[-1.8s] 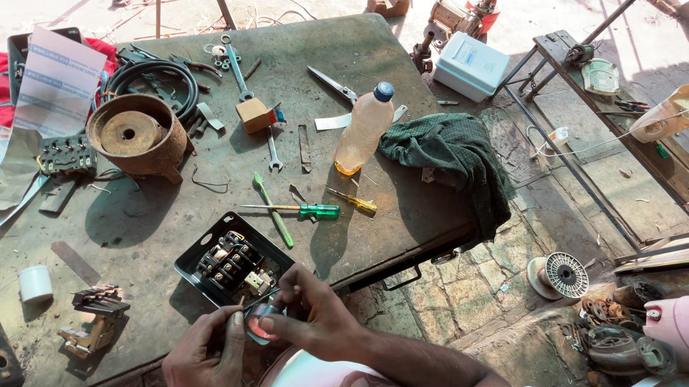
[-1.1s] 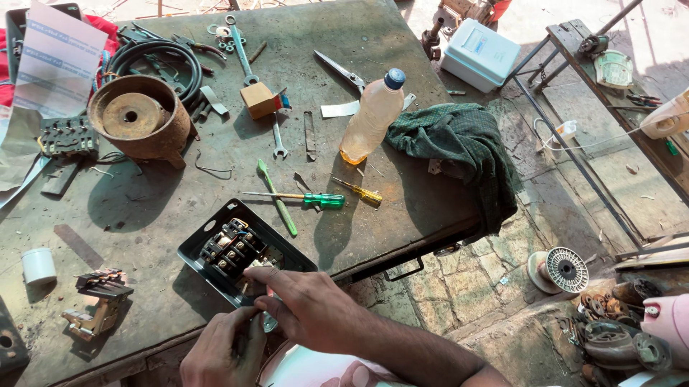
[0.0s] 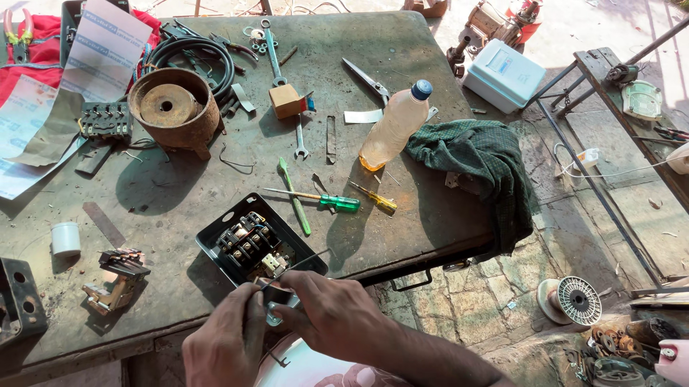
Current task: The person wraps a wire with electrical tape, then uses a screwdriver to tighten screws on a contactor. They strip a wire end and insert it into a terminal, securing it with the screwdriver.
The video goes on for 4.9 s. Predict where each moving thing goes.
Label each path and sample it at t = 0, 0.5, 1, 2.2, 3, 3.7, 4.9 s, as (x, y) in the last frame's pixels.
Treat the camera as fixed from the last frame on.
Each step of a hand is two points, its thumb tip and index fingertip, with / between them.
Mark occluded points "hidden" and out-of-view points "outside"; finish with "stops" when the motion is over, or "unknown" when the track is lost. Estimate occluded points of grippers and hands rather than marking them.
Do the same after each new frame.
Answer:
roll of black electrical tape: (278, 293) (282, 296) (273, 272) (285, 307) (273, 303) (266, 299) (277, 265)
thin black wire with fork terminal: (267, 283) (265, 290) (265, 310) (265, 305) outside (279, 372) (266, 356)
left hand: (259, 297)/(254, 284) (264, 297)/(258, 290) (270, 312)/(266, 298) (270, 310)/(270, 300) (284, 331)/(274, 327) (274, 308)/(266, 295) (266, 300)/(259, 289)
right hand: (280, 314)/(289, 283) (293, 311)/(314, 293) (289, 303)/(293, 246) (290, 326)/(291, 292) (283, 303)/(269, 282) (291, 290)/(275, 275) (298, 289)/(297, 244)

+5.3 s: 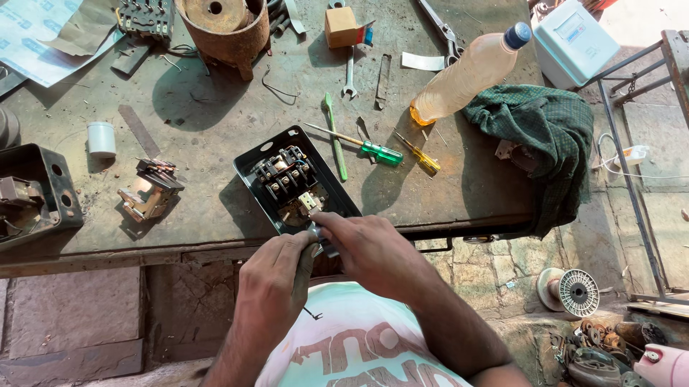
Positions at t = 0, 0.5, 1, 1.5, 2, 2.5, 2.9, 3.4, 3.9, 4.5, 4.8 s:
roll of black electrical tape: (317, 230) (318, 230) (319, 230) (323, 217) (317, 224) (311, 230) (325, 238) (323, 230) (300, 223) (331, 226) (357, 233)
thin black wire with fork terminal: (309, 312) (311, 306) (307, 222) (301, 289) (316, 309) (301, 227) (308, 227) (324, 309) (312, 297) (319, 224) (320, 222)
left hand: (313, 252)/(309, 232) (314, 256)/(311, 234) (301, 234)/(298, 231) (306, 241)/(304, 233) (309, 251)/(301, 234) (296, 238)/(290, 228) (304, 234)/(303, 224) (323, 251)/(317, 237) (303, 238)/(295, 227) (313, 234)/(313, 219) (313, 231)/(313, 218)
right hand: (326, 235)/(317, 218) (332, 245)/(315, 225) (317, 249)/(328, 221) (349, 245)/(364, 208) (314, 227)/(310, 212) (311, 250)/(330, 227) (332, 240)/(350, 221) (328, 219)/(321, 202) (342, 253)/(332, 217) (332, 249)/(352, 219) (342, 242)/(360, 224)

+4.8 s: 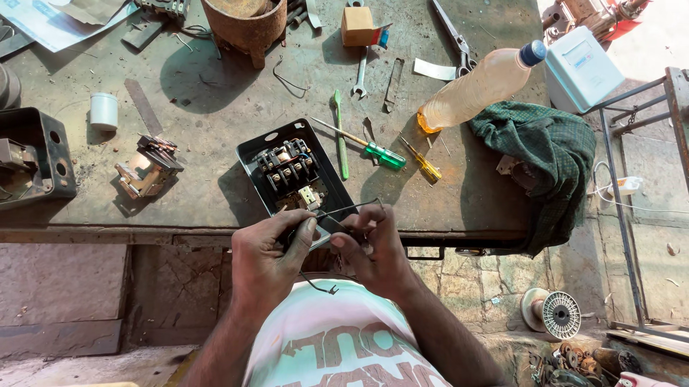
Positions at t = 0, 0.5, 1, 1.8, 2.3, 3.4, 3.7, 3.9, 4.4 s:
roll of black electrical tape: (354, 232) (339, 202) (308, 200) (332, 217) (332, 230) (314, 204) (325, 226) (330, 227) (339, 217)
thin black wire with fork terminal: (319, 217) (323, 293) (312, 286) (325, 223) (321, 222) (323, 286) (314, 222) (321, 221) (325, 284)
left hand: (312, 225)/(312, 213) (322, 241)/(319, 222) (308, 227)/(299, 215) (321, 234)/(316, 215) (315, 230)/(313, 219) (312, 234)/(305, 219) (307, 231)/(306, 221) (316, 231)/(314, 218) (324, 237)/(325, 222)
right hand: (339, 239)/(359, 223) (336, 231)/(343, 203) (329, 234)/(329, 203) (352, 220)/(350, 212) (331, 244)/(332, 239) (335, 233)/(335, 212) (329, 242)/(346, 213) (326, 242)/(335, 224) (362, 249)/(351, 219)

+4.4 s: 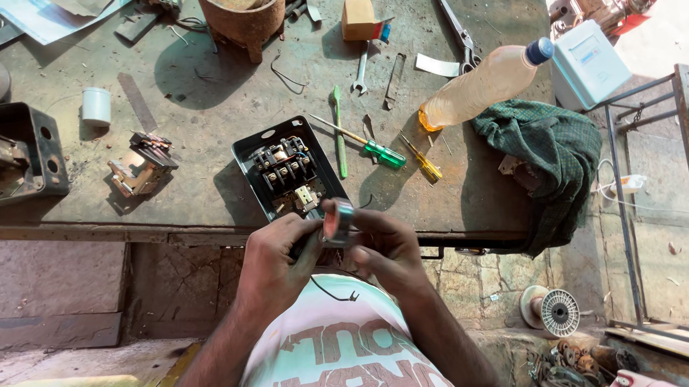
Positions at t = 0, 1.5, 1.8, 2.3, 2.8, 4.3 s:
roll of black electrical tape: (336, 219) (331, 225) (336, 232) (337, 201) (320, 216) hidden
thin black wire with fork terminal: (321, 288) (323, 216) (324, 214) (323, 296) (322, 286) (328, 303)
left hand: (320, 239)/(322, 224) (317, 225)/(316, 211) (318, 221)/(316, 210) (326, 242)/(322, 227) (319, 238)/(314, 223) (328, 252)/(322, 237)
right hand: (358, 253)/(348, 221) (332, 243)/(340, 226) (343, 250)/(375, 234) (333, 221)/(345, 202) (332, 227)/(329, 203) (328, 230)/(328, 208)

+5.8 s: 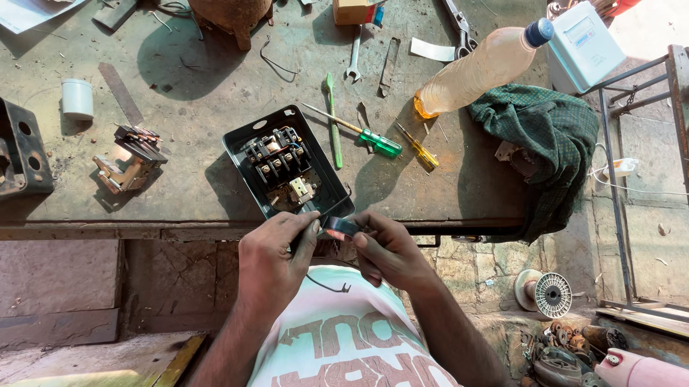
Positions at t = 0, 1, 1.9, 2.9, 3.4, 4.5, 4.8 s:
roll of black electrical tape: (340, 228) (325, 221) (325, 222) (324, 230) (333, 236) (323, 247) (328, 248)
thin black wire with fork terminal: (322, 217) (314, 219) (306, 292) (307, 231) hidden (265, 202) (277, 199)
left hand: (314, 228)/(316, 213) (310, 231)/(306, 219) (309, 237)/(311, 228) (296, 233)/(298, 228) (298, 233)/(305, 223) (284, 229)/(283, 226) (292, 225)/(287, 218)
right hand: (357, 235)/(344, 231) (339, 221)/(349, 213) (328, 244)/(339, 219) (317, 249)/(310, 214) (307, 260)/(322, 221) (303, 278)/(310, 235) (308, 270)/(312, 239)

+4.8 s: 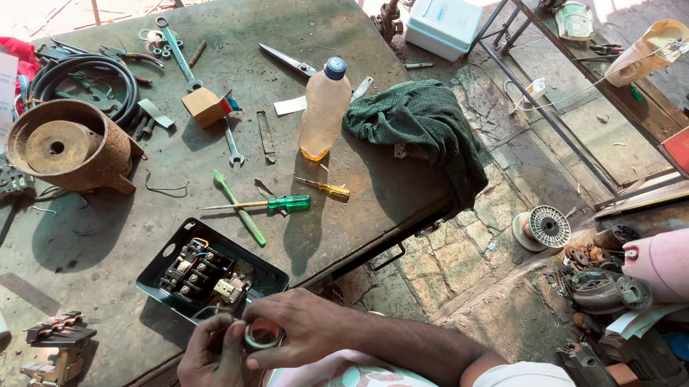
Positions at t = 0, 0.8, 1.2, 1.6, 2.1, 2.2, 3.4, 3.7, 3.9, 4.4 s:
roll of black electrical tape: (264, 334) (274, 354) (286, 296) (297, 243) stops
thin black wire with fork terminal: (213, 309) (216, 308) (235, 300) (257, 292) (249, 303) (250, 302) (247, 322) (251, 319) (250, 322) (255, 300)
left hand: (238, 324)/(232, 319) (223, 318)/(237, 320) (208, 312)/(219, 318) (262, 303)/(259, 311) (258, 334)/(243, 315) (244, 325)/(238, 311) (235, 334)/(228, 325) (257, 335)/(262, 334) (256, 328)/(274, 351) (238, 326)/(251, 308)
right hand: (254, 366)/(255, 330) (267, 371)/(256, 352) (299, 242)/(302, 227) (271, 280)/(259, 249) (255, 280)/(255, 249) (255, 279)/(256, 248) (281, 308)/(274, 306) (276, 321)/(273, 323) (283, 324)/(281, 330) (301, 249)/(296, 242)

